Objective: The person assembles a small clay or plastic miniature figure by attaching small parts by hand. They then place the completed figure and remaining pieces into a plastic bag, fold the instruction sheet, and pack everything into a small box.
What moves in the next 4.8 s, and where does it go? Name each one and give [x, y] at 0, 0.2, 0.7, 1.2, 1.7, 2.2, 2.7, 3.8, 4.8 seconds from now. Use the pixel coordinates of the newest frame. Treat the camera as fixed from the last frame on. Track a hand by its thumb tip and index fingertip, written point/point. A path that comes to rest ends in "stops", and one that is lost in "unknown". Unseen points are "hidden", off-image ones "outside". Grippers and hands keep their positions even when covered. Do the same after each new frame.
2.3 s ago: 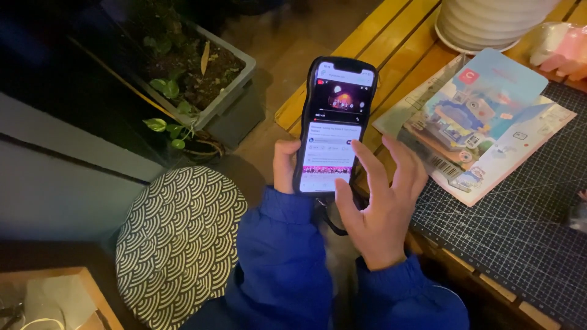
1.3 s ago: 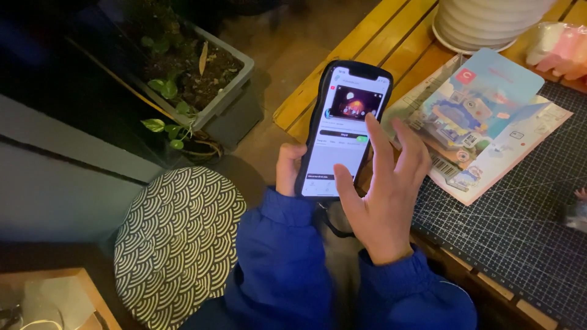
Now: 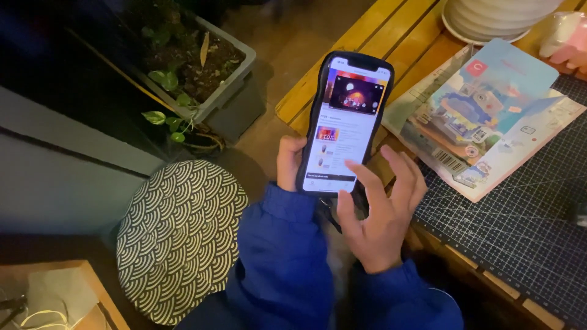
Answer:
left hand: [303, 137]/[321, 149] [320, 152]/[315, 146] [332, 155]/[320, 140] [319, 149]/[313, 142] [303, 135]/[323, 146] [308, 140]/[323, 135] unknown
right hand: [347, 188]/[352, 162] [342, 184]/[371, 145] [340, 185]/[354, 154] [318, 209]/[317, 191] [340, 214]/[345, 188] unknown

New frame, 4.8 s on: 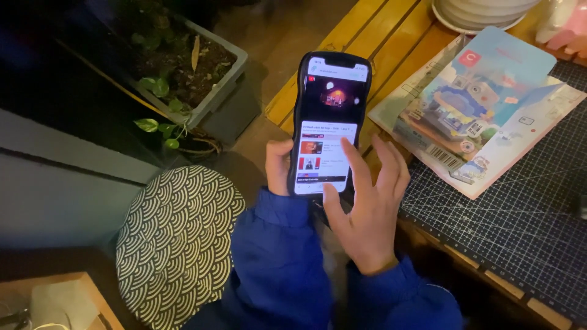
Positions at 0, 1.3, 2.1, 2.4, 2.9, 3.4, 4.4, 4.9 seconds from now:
smartphone in black wavy case: [330, 125] [332, 120] [330, 124] [334, 80] [359, 103] stops
light blue toy box: [475, 97] [475, 97] [475, 97] [475, 97] [475, 97] [475, 97] [486, 95] outside
left hand: [287, 140]/[313, 147] [292, 140]/[304, 146] [289, 138]/[304, 139] [330, 117]/[316, 84] [520, 135]/[489, 71] outside [477, 165]/[441, 73] [573, 187]/[529, 71]
right hand: [330, 180]/[346, 141] [340, 177]/[353, 142] [341, 196]/[366, 155] outside outside outside outside outside

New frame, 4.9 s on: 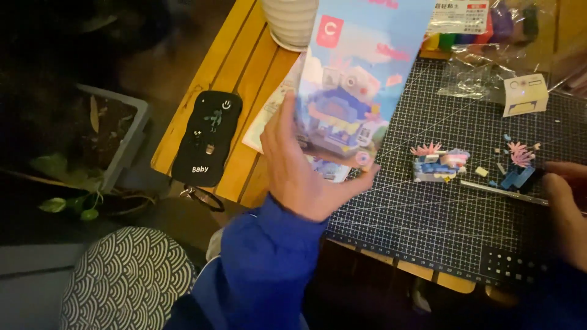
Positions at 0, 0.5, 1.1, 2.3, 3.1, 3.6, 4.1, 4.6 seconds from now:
light blue toy box: [358, 78] [382, 69] [348, 85] [343, 97] stops
small pale yellow sticker sheet: [525, 94] [525, 94] [525, 94] [525, 94] [540, 129] [483, 210] [471, 217] [479, 226]
left hand: [371, 168]/[289, 94] [384, 176]/[297, 107] [363, 155]/[298, 104] [437, 196]/[415, 139] [461, 197]/[452, 150] [488, 204]/[484, 206] [496, 216]/[499, 209] [501, 225]/[503, 217]
right hand: [552, 180]/[547, 167] [541, 180]/[536, 169] [516, 180]/[521, 161] [578, 166]/[574, 156] [567, 140]/[559, 150] [510, 214]/[534, 203] [498, 214]/[509, 207] [505, 212]/[510, 212]

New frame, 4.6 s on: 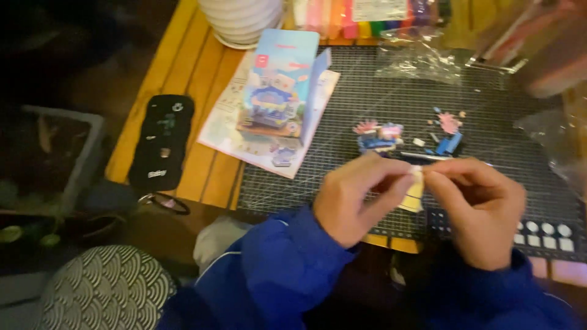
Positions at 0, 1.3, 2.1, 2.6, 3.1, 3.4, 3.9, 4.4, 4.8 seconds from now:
small pale yellow sticker sheet: [412, 191] [351, 69] stops
tiny round sticker: hidden [471, 158] [413, 176] [410, 174] [405, 174] [402, 173] [410, 175] [418, 177] [424, 179]
left hand: [409, 180]/[412, 174] [372, 56]/[350, 19] [407, 180]/[413, 173] [401, 178]/[406, 176] [397, 177]/[404, 177] [393, 176]/[402, 176] [397, 190]/[409, 166] [391, 182]/[418, 173] [401, 193]/[406, 168]
right hand: [425, 173]/[429, 173] [479, 156]/[474, 163] [418, 176]/[421, 170] [415, 173]/[419, 168] [414, 176]/[414, 172] [412, 176]/[414, 173] [422, 171]/[418, 197] [435, 168]/[434, 196] [431, 175]/[433, 197]

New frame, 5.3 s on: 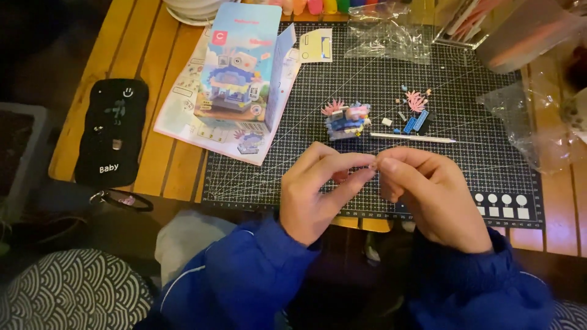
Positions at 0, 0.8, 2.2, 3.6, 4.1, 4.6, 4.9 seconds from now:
light blue toy box: [239, 66] [239, 66] [223, 19] [211, 32] [223, 54] [228, 80] [228, 80]
tiny round sticker: [373, 167] [365, 163] [384, 151] [422, 158] [450, 187] [363, 171] [361, 180]
left hand: [367, 173]/[368, 158] [360, 165]/[360, 155] [257, 129]/[147, 79] [270, 114]/[162, 95] [267, 116]/[179, 93] [349, 198]/[349, 174] [341, 204]/[349, 194]
right hand: [383, 160]/[388, 186] [382, 165]/[367, 159] [387, 148]/[384, 155] [440, 163]/[423, 164] [473, 187]/[445, 206] [374, 207]/[361, 176] [363, 218]/[361, 181]

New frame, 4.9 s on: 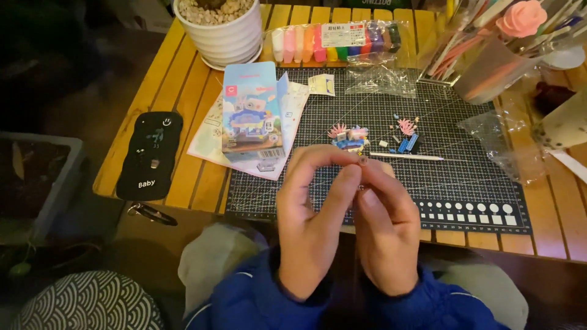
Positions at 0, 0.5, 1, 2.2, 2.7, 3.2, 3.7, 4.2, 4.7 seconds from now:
tiny round sticker: [362, 160] [350, 171] [346, 187] [406, 100] [438, 36] [455, 39] [445, 45] stops
blue and pink miniature brick model: [349, 138] [349, 138] [349, 138] [372, 101] [425, 22] [452, 8] stops
left hand: [349, 166]/[354, 164] [336, 166]/[337, 167] [344, 190]/[337, 189] [363, 129]/[350, 93] [429, 57]/[402, 18] [443, 48]/outside [446, 52]/outside [445, 55]/outside [446, 57]/outside
right hand: [366, 196]/[363, 169] [360, 186]/[359, 177] [348, 191]/[354, 187] [414, 103]/[409, 99] [441, 37]/[440, 44] [466, 38]/[462, 44] [456, 44]/[451, 49] stops

